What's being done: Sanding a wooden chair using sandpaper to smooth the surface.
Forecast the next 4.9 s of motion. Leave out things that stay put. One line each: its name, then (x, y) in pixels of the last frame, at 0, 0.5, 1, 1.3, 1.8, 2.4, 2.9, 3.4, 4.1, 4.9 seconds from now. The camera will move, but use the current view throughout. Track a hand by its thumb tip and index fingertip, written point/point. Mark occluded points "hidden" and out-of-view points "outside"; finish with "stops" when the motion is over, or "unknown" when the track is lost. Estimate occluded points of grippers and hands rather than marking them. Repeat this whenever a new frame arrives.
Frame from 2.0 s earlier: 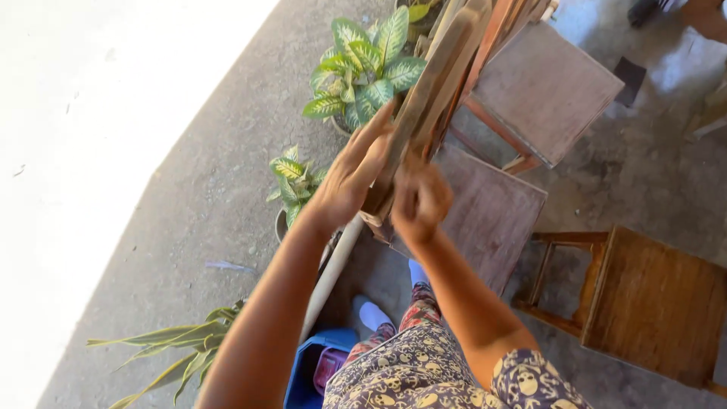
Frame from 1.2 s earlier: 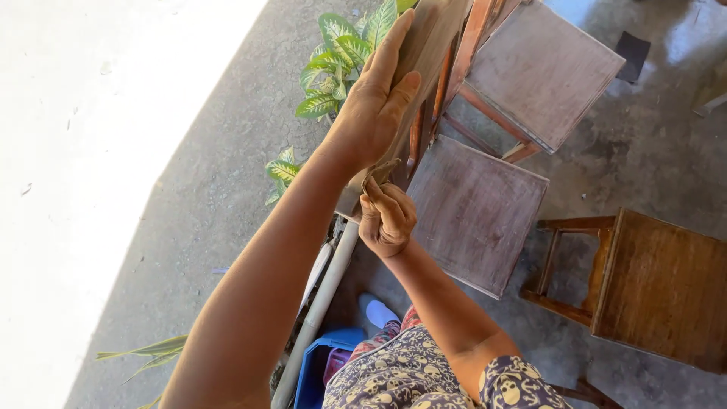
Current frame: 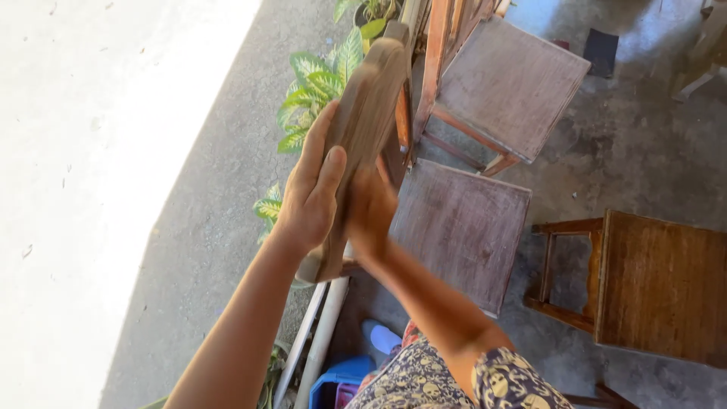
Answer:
folded piece of brown sandpaper: (366, 170) (361, 116) (370, 9) (370, 29) (360, 80) (364, 80) (349, 71) (316, 116) (304, 138) (288, 181)
left hand: (335, 149)/(333, 104) (320, 157)/(331, 120) (303, 166)/(314, 131) (297, 167)/(311, 135) (298, 165)/(314, 133) (294, 165)/(309, 128) (281, 175)/(300, 138) (279, 230)/(301, 222) (309, 270)/(302, 226) (314, 269)/(303, 216)
right hand: (360, 172)/(355, 193) (348, 113)/(357, 146) (369, 26)/(379, 56) (367, 37)/(380, 68) (358, 74)/(372, 106) (364, 81)/(369, 113) (340, 96)/(357, 123) (304, 122)/(319, 155) (284, 156)/(303, 179) (280, 186)/(298, 211)

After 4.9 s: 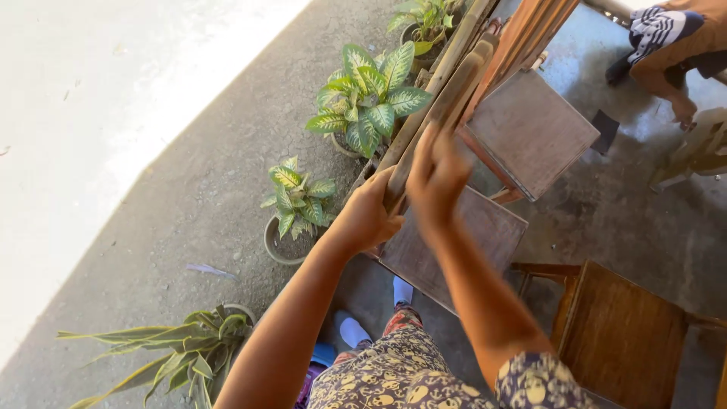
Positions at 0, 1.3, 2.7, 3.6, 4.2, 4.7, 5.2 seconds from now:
folded piece of brown sandpaper: (438, 125) (416, 162) (391, 173) (429, 122) (454, 89) (506, 24) (520, 8)
left hand: (398, 220)/(402, 171) (395, 213)/(388, 210) (392, 227)/(384, 221) (380, 233)/(381, 213) (380, 229)/(366, 206) (382, 233)/(371, 205) (385, 235)/(378, 215)
right hand: (434, 127)/(429, 155) (410, 164)/(399, 189) (397, 158)/(397, 192) (403, 110)/(408, 120) (461, 76)/(455, 113) (500, 35)/(499, 59) (514, 14)/(510, 41)

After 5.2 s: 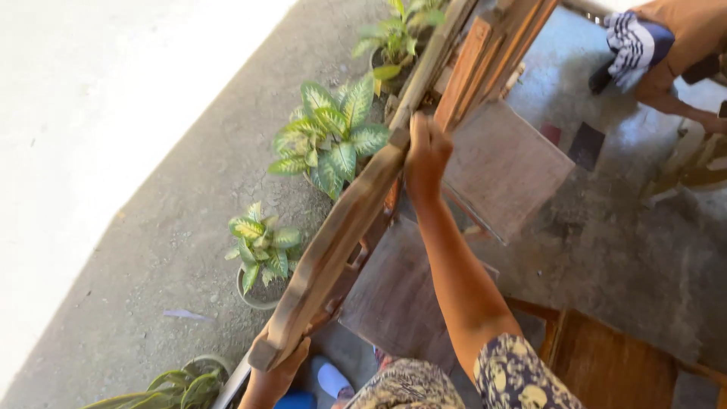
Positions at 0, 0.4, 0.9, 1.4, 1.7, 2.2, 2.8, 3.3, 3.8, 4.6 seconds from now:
folded piece of brown sandpaper: (420, 115) (412, 118) (378, 118) (392, 130) (371, 177) (376, 138) (277, 277) (282, 253) (274, 294) outside
left hand: (305, 344)/(299, 320) (311, 344)/(304, 321) (313, 345)/(306, 321) (310, 343)/(300, 318) (308, 342)/(300, 317) (300, 339)/(295, 319) (297, 339)/(295, 329) (289, 343)/(288, 332) (292, 347)/(282, 344) outside/(311, 405)
right hand: (415, 120)/(415, 147) (411, 111)/(414, 140) (376, 119)/(385, 131) (396, 151)/(394, 177) (371, 177)/(375, 204) (372, 147)/(370, 178) (276, 266)/(285, 297) (271, 269)/(281, 289) (261, 305)/(273, 322) (334, 407)/(338, 403)

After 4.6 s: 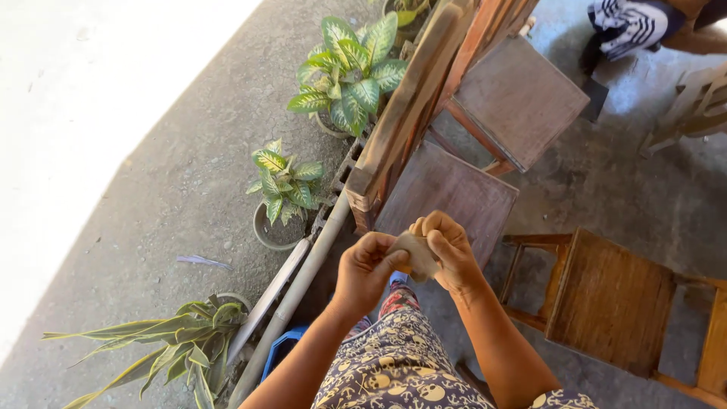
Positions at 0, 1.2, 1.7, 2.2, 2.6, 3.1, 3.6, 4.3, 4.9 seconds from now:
folded piece of brown sandpaper: (413, 256) (466, 132) (489, 10) outside outside outside (442, 51) (455, 44) (400, 69)
left hand: (409, 255)/(403, 246) (433, 153)/(434, 143) (398, 112)/(377, 93) (402, 117)/(387, 101) (402, 118)/(389, 105) (398, 124)/(384, 111) (396, 120)/(384, 105) (399, 98)/(395, 96) (387, 93)/(402, 114)
right hand: (435, 233)/(431, 240) (477, 136)/(482, 132) (479, 11)/(487, 1) (467, 8)/outside (471, 12)/outside (462, 18)/outside (438, 66)/(449, 38) (437, 72)/(437, 47) (389, 105)/(382, 85)

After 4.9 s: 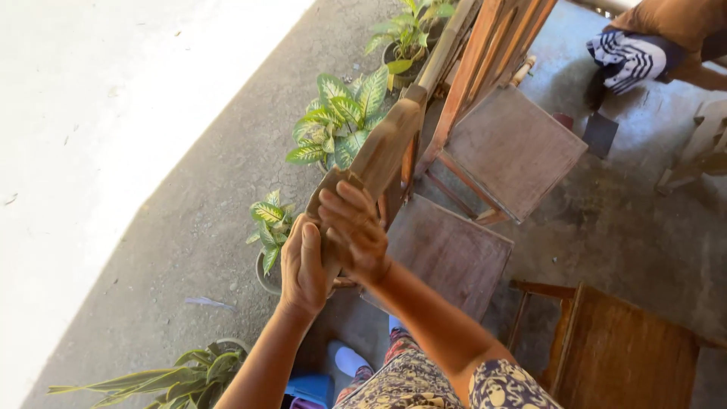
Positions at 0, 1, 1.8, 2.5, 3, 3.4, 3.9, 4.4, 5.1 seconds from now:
folded piece of brown sandpaper: (337, 191) (330, 266) (346, 284) (354, 287) (365, 298) (374, 293) (374, 284) (379, 275) (387, 260)
left hand: (313, 228)/(342, 233) (302, 255)/(336, 249) (352, 255)/(335, 207) (364, 261)/(347, 216) (365, 261)/(346, 218) (371, 252)/(354, 206) (373, 254)/(357, 209) (371, 250)/(355, 206) (358, 252)/(344, 210)
right hand: (326, 227)/(318, 208) (321, 296)/(319, 278) (329, 311)/(333, 295) (349, 309)/(358, 284) (362, 303)/(354, 302) (374, 291)/(368, 286) (366, 297)/(371, 286) (328, 321)/(323, 312) (379, 263)/(390, 248)

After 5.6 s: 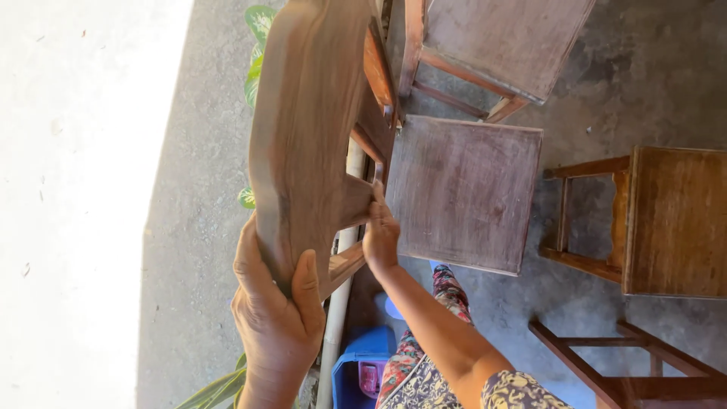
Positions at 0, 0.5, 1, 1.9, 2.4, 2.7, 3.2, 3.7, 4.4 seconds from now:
folded piece of brown sandpaper: (377, 185) (352, 176) (375, 197) (384, 195) (334, 200) (349, 195) (347, 207) (348, 136) (355, 124)
left hand: (306, 256)/(251, 219) (304, 257)/(251, 222) (304, 262)/(250, 228) (307, 264)/(253, 228) (310, 259)/(256, 226) (311, 257)/(259, 226) (307, 256)/(256, 226) (301, 257)/(250, 227) (291, 129)/(245, 70)
right hand: (373, 207)/(372, 185) (349, 221)/(352, 186) (370, 222)/(372, 202) (383, 203)/(382, 190) (338, 243)/(340, 209) (348, 239)/(346, 207) (345, 245)/(344, 208) (340, 190)/(342, 146) (343, 165)/(347, 127)

